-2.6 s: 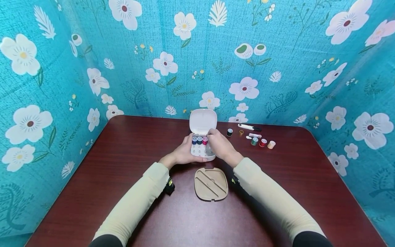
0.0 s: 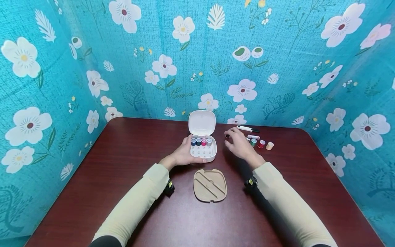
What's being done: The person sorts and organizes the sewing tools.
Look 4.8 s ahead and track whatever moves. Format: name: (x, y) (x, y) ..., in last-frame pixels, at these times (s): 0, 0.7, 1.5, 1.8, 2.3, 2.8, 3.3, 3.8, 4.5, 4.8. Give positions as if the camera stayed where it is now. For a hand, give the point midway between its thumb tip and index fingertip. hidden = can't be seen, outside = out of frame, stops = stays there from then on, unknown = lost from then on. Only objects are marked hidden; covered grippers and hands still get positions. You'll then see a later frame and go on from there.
black thread spool: (229, 134) (229, 134) (228, 134) (228, 134) (227, 135) (226, 137) (224, 137) (221, 137) (217, 138) (215, 138)
right hand: (228, 138) (234, 132) (233, 130) (232, 131) (232, 132) (231, 133) (229, 133) (226, 133) (222, 134) (220, 134)

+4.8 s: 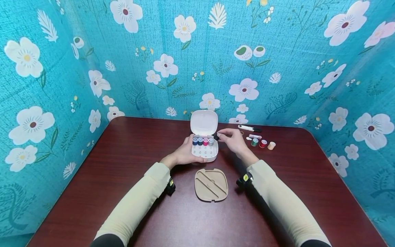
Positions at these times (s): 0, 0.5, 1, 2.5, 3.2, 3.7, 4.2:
black thread spool: (217, 138) (212, 139) (207, 141) (195, 146) stops
right hand: (221, 134) (216, 135) (211, 137) (199, 145) stops

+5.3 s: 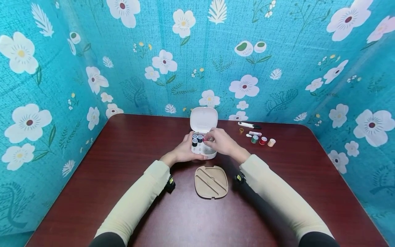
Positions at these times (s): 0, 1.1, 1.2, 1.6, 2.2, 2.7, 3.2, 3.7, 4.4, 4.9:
green thread spool: (254, 139) (254, 139) (254, 139) (254, 139) (254, 139) (255, 140) (255, 140) (253, 139) (246, 139) (234, 139)
right hand: (207, 142) (217, 143) (218, 143) (221, 145) (230, 144) (248, 137) (258, 140) (254, 140) (251, 135) (239, 136)

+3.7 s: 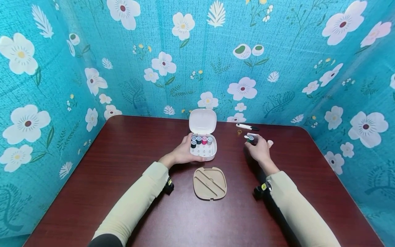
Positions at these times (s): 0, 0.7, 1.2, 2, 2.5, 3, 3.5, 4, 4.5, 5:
green thread spool: (251, 140) (244, 140) (232, 140) (219, 141) (210, 142) (203, 144) (200, 145) stops
right hand: (252, 141) (249, 137) (237, 137) (224, 136) (214, 137) (207, 140) (203, 143) stops

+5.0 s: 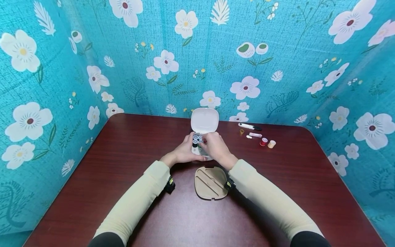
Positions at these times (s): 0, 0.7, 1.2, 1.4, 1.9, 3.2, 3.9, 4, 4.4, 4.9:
red thread spool: (264, 142) (264, 142) (264, 142) (264, 142) (264, 142) (262, 141) (257, 140) (257, 140) (254, 141) (244, 142)
right hand: (204, 144) (214, 142) (225, 144) (233, 144) (248, 145) (265, 142) (261, 138) (261, 137) (259, 137) (251, 138)

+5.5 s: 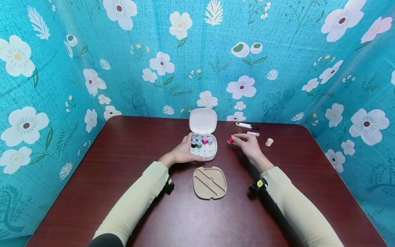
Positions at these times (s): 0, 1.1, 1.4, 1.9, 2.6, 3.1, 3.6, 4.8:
red thread spool: (230, 140) (213, 141) (210, 142) (206, 143) stops
right hand: (236, 136) (217, 137) (213, 138) (210, 140) (208, 143) (207, 144) (208, 143) (216, 142)

